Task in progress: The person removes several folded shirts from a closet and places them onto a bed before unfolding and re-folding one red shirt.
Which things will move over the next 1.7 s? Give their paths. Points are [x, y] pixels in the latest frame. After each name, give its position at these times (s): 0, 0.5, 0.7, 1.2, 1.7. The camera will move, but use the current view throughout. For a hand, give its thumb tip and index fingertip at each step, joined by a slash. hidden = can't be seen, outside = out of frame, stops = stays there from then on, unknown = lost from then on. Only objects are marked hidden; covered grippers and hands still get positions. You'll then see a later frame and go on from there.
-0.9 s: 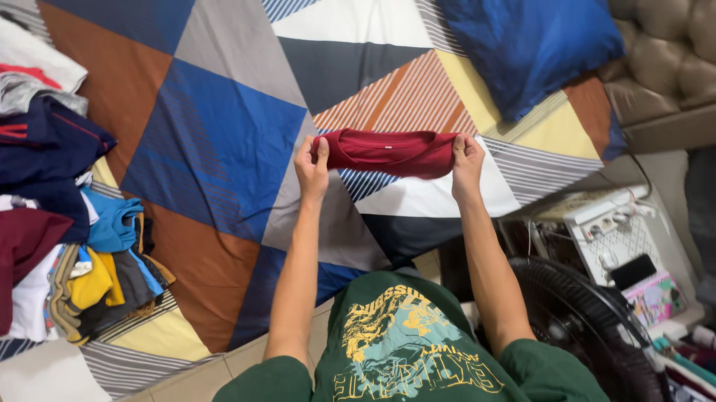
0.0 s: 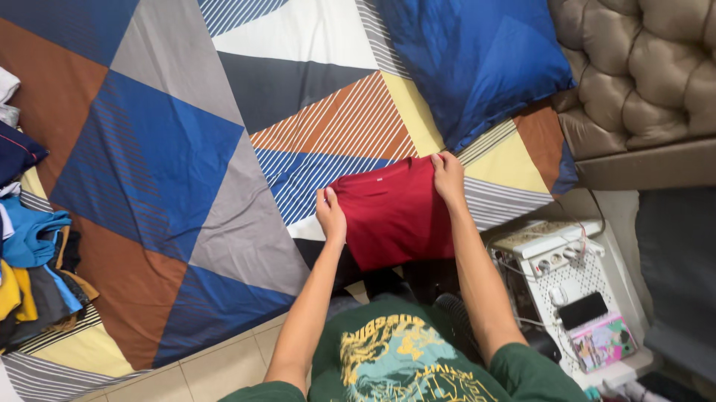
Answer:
left hand: [329, 190]/[334, 194] [355, 206]/[349, 216] [369, 234]/[359, 243] [371, 161]/[369, 156] [415, 141]/[408, 138]
right hand: [436, 155]/[436, 160] [432, 201]/[442, 207] [435, 215]/[443, 219] [425, 165]/[429, 164] [427, 170]/[430, 173]

